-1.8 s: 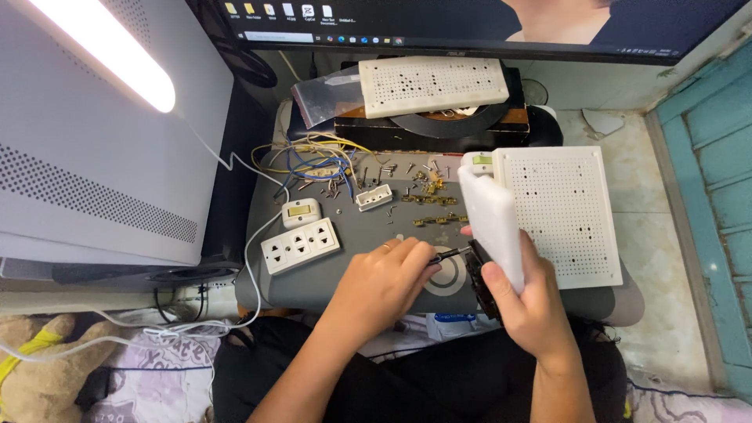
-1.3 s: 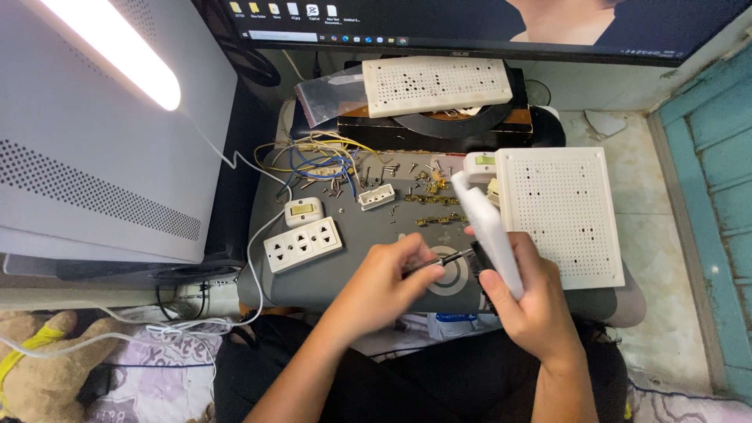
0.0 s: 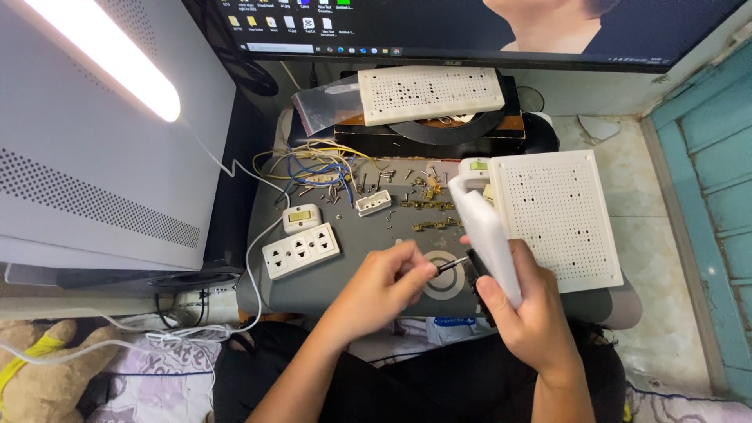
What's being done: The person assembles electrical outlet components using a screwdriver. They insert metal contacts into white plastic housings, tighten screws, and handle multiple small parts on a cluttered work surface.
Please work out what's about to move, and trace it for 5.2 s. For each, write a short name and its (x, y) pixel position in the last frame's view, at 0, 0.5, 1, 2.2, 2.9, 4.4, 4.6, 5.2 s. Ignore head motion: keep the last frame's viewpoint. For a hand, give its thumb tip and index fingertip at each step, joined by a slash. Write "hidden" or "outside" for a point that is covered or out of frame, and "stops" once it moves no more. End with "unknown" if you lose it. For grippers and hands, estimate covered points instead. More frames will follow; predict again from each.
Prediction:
small black screwdriver: (437, 270) (434, 273) (438, 271) (439, 264) (435, 268) (424, 265) stops
left hand: (433, 267)/(422, 284) (434, 276)/(428, 284) (438, 275)/(428, 281) (439, 270)/(431, 263) (431, 269)/(423, 279) (423, 270)/(409, 274) (430, 287)/(409, 269) (430, 280)/(413, 265)

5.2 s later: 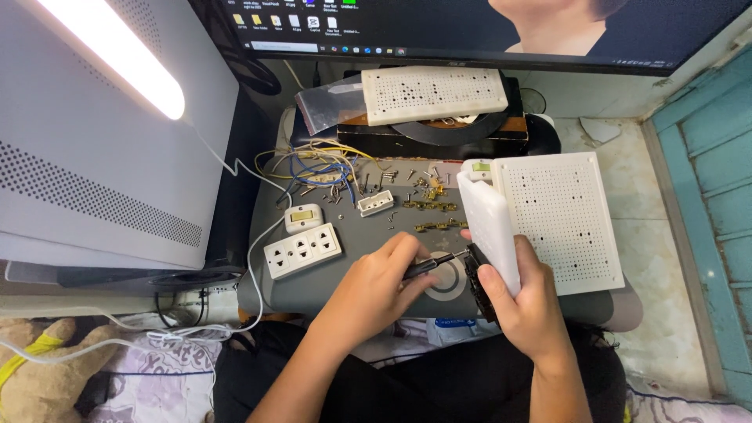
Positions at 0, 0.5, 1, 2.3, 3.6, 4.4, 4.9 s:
small black screwdriver: (423, 267) (422, 268) (423, 267) (427, 262) (388, 238) (441, 266) (472, 282)
narrow white perforated board: (490, 235) (489, 235) (491, 234) (485, 234) (522, 242) (548, 236) (620, 234)
black socket base: (478, 282) (477, 283) (478, 282) (477, 283) (493, 280) (512, 274) (560, 271)
small metal screw: hidden hidden hidden (458, 254) hidden (375, 220) (375, 220)
left hand: (433, 280)/(417, 265) (433, 283)/(415, 268) (432, 279)/(415, 265) (424, 267)/(413, 270) (387, 256)/(387, 247) (365, 276)/(368, 239) (445, 286)/(460, 262)
right hand: (482, 266)/(477, 236) (480, 265)/(473, 236) (481, 266)/(472, 238) (477, 267)/(468, 240) (510, 247)/(490, 229) (533, 245)/(509, 226) (601, 246)/(562, 226)

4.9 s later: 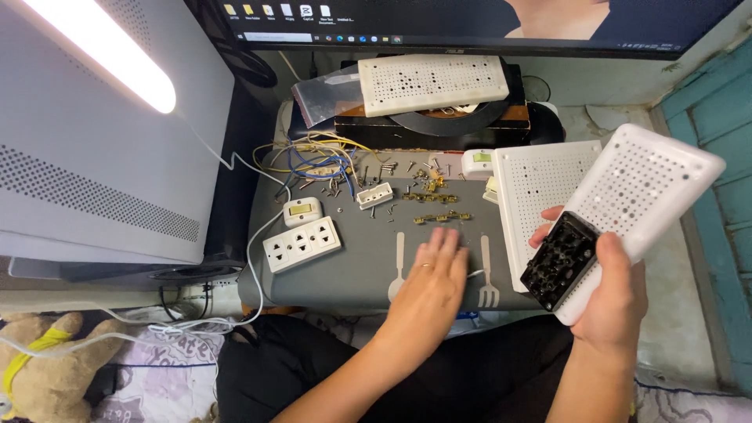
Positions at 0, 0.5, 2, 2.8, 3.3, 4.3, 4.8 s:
small black screwdriver: (472, 274) (488, 266) (459, 268) (377, 238) (376, 243) (439, 251) (449, 253)
narrow white perforated board: (623, 223) (626, 222) (592, 226) (520, 270) (478, 345) (506, 303) (511, 310)
black socket base: (560, 261) (562, 262) (534, 266) (458, 260) (431, 308) (510, 275) (496, 286)
left hand: (445, 278)/(460, 253) (459, 281)/(486, 247) (428, 287)/(451, 258) (406, 231)/(416, 218) (409, 247)/(415, 239) (428, 267)/(451, 225) (431, 263)/(435, 258)
right hand: (603, 235)/(563, 216) (608, 237)/(570, 212) (576, 240)/(539, 216) (592, 328)/(488, 212) (511, 283)/(413, 268) (541, 263)/(494, 198) (510, 278)/(485, 213)

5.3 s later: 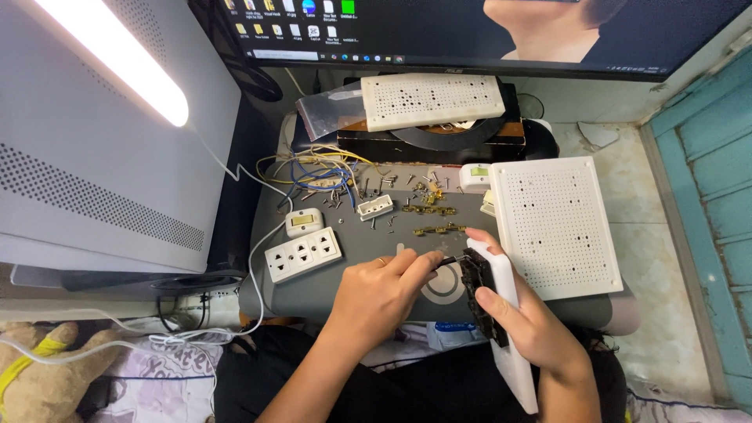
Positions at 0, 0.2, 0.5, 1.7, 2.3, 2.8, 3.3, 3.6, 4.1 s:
small black screwdriver: (443, 263) (442, 268) (431, 276) (432, 270) (428, 268) (426, 261) (432, 257) (428, 263) (426, 261)
narrow white perforated board: (506, 323) (511, 327) (514, 328) (503, 322) (499, 321) (492, 317) stops
black socket base: (482, 296) (483, 297) (484, 292) (476, 290) stops
left hand: (425, 268)/(435, 256) (433, 279)/(435, 262) (439, 284)/(450, 273) (428, 272)/(417, 293) (422, 272)/(429, 277) (422, 269)/(419, 265) (423, 261)/(426, 254) (420, 267)/(418, 268) (422, 265)/(416, 264)
right hand: (479, 286)/(469, 232) (477, 291)/(469, 238) (477, 299)/(472, 237) (469, 292)/(464, 235) (464, 282)/(461, 226) (463, 277)/(462, 223) (471, 276)/(467, 223) (466, 280)/(460, 223) (463, 279)/(460, 223)

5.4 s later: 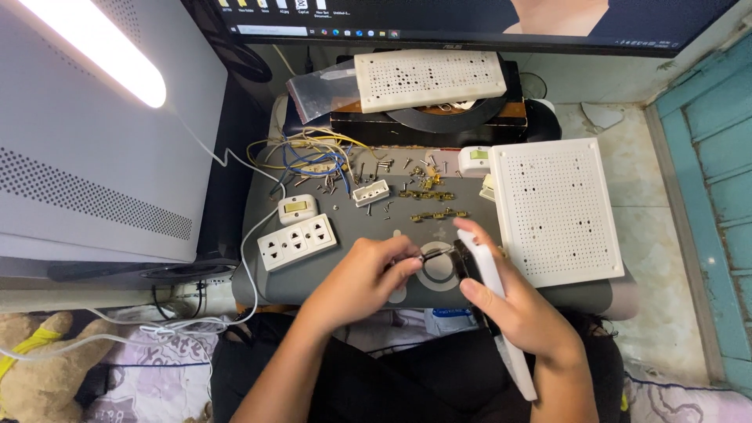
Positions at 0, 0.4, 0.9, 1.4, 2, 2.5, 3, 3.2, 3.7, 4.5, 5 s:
left hand: (419, 262)/(418, 269) (420, 262)/(408, 254) (423, 269)/(413, 258) (416, 256)/(416, 281) (413, 258)/(404, 278) (422, 260)/(403, 269) (417, 262)/(399, 262) (417, 259)/(407, 278) (417, 261)/(407, 260) (411, 255)/(401, 276) (418, 261)/(418, 246)

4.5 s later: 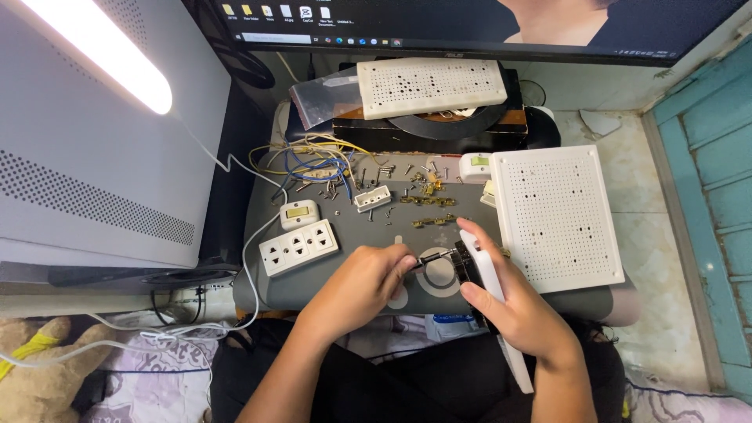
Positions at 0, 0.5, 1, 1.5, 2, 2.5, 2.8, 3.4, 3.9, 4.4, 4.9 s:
small black screwdriver: (419, 262) (420, 260) (417, 260) (414, 258) (386, 243) (415, 242) (406, 237) (374, 233) (390, 242) (438, 259) (425, 243)
narrow white perforated board: (497, 310) (495, 311) (495, 310) (496, 309) (498, 308) (474, 294) (472, 296) (465, 274) (479, 287) (473, 282) (469, 255)
black socket base: (471, 280) (469, 280) (467, 281) (472, 282) (471, 273) (439, 250) (436, 248) (406, 224) (425, 242) (458, 264) (450, 242)
small metal screw: hidden hidden hidden (446, 250) (400, 223) (393, 219) stops
left hand: (412, 260)/(401, 281) (419, 266)/(418, 251) (412, 261)/(417, 253) (405, 259)/(411, 256) (395, 245)/(386, 239) (446, 278)/(431, 235) (432, 275)/(424, 228) (408, 246)/(396, 212) (419, 263)/(411, 227) (466, 324)/(451, 247) (457, 295)/(435, 231)
right hand: (462, 283)/(460, 222) (459, 280)/(457, 219) (460, 280)/(458, 220) (468, 275)/(463, 221) (478, 269)/(473, 214) (457, 263)/(475, 204) (488, 241)/(476, 201) (474, 243)/(463, 208) (525, 259)/(504, 197) (499, 246)/(513, 217) (490, 242)/(496, 193)

